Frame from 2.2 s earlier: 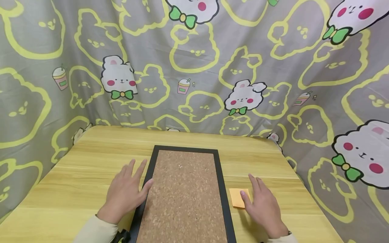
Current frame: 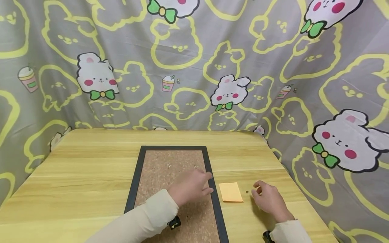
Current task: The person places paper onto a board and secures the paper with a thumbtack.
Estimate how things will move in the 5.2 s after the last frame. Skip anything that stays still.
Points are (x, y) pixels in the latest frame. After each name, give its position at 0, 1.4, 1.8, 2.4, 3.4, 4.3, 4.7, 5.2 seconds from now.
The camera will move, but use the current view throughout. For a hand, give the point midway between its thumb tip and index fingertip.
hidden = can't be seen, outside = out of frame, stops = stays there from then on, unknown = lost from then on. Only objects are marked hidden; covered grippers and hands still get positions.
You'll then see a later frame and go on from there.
left hand: (212, 187) (239, 209) (240, 207) (236, 203) stops

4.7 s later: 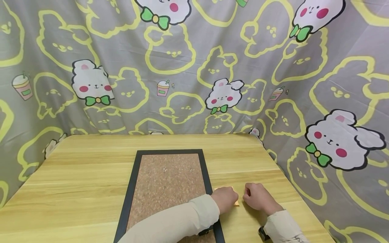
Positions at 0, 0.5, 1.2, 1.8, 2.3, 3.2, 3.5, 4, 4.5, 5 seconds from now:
orange square note paper: (229, 194) (231, 195) (233, 197) (236, 193) (236, 188) (236, 186) (236, 185) (236, 184) (233, 183) (229, 181)
left hand: (232, 204) (232, 205) (231, 205) (234, 200) (232, 194) (233, 187) (234, 181) (234, 182) (230, 183) (226, 182)
right hand: (249, 198) (250, 199) (247, 197) (246, 194) (244, 193) (245, 191) (246, 190) (247, 188) (245, 186) (242, 184)

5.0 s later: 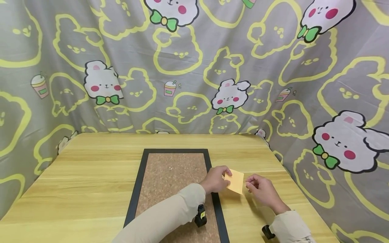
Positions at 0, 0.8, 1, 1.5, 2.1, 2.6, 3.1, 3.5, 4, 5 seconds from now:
orange square note paper: (235, 181) (228, 178) (227, 178) (221, 175) (214, 173) (207, 172) (201, 170) (196, 169) (191, 169) (183, 168)
small metal thumbtack: hidden (243, 180) (241, 179) (237, 178) (234, 176) (228, 175) (223, 174) (219, 172) (215, 171) (207, 169)
left hand: (231, 181) (225, 179) (223, 178) (218, 176) (211, 174) (204, 172) (198, 171) (194, 170) (188, 169) (180, 169)
right hand: (247, 184) (244, 183) (243, 183) (239, 181) (236, 179) (231, 178) (225, 176) (221, 175) (217, 174) (208, 173)

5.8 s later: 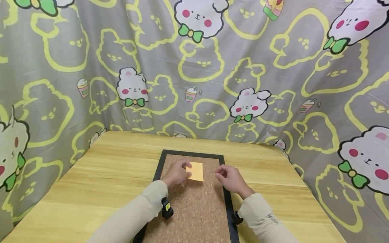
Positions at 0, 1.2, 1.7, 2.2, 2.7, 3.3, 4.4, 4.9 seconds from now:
orange square note paper: (194, 171) (194, 178) (195, 179) (194, 181) stops
small metal thumbtack: (215, 173) (206, 173) (203, 173) (201, 174) (199, 174) (197, 175) stops
left hand: (191, 172) (191, 178) (191, 179) (191, 181) (190, 183) (191, 185) (190, 186) (189, 188)
right hand: (216, 176) (207, 175) (203, 176) (201, 177) (200, 177) (198, 178) stops

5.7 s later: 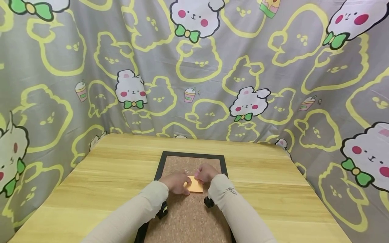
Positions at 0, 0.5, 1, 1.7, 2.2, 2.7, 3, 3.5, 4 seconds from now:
right hand: (197, 179) (197, 179) (198, 180) (196, 179) (196, 178) (198, 178) (199, 179) (204, 181) (209, 178)

